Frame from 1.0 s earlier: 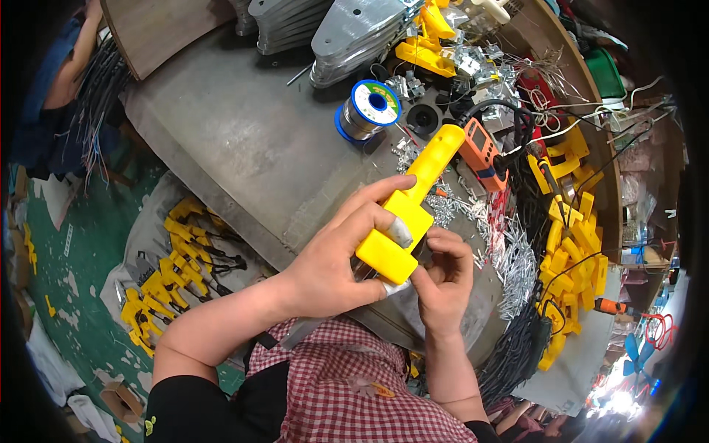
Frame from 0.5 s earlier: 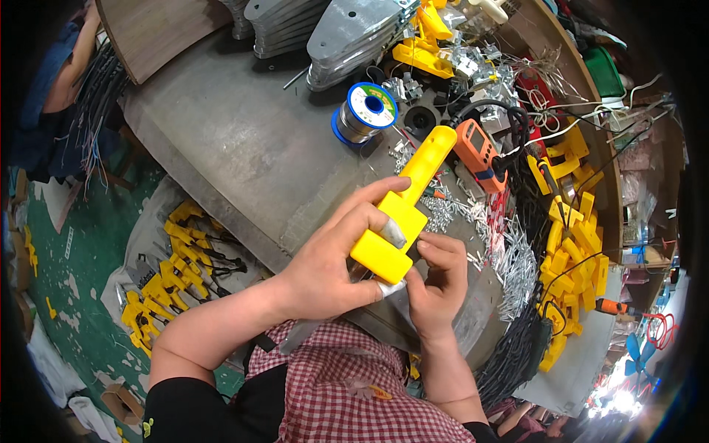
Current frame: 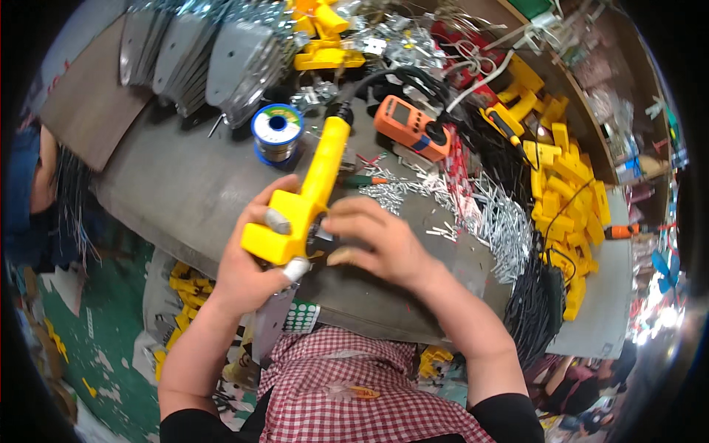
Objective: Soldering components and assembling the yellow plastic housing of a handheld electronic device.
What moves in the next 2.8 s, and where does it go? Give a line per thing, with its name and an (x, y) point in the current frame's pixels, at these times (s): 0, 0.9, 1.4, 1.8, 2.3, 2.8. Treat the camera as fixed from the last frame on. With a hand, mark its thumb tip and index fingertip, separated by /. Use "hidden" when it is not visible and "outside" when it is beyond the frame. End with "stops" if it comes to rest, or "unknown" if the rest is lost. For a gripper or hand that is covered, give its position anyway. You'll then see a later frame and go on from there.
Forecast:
yellow handheld device with black dial: (299, 213) (309, 226) (313, 223) stops
left hand: (306, 267)/(281, 225) (279, 228)/(265, 187) (284, 246)/(292, 218) (304, 227)/(294, 207) (278, 248)/(306, 234) (279, 258)/(302, 250)
right hand: (337, 250)/(334, 226) (445, 116)/(446, 111) (445, 116)/(446, 113) (445, 117)/(445, 113) (444, 114)/(444, 112) (445, 119)/(446, 118)

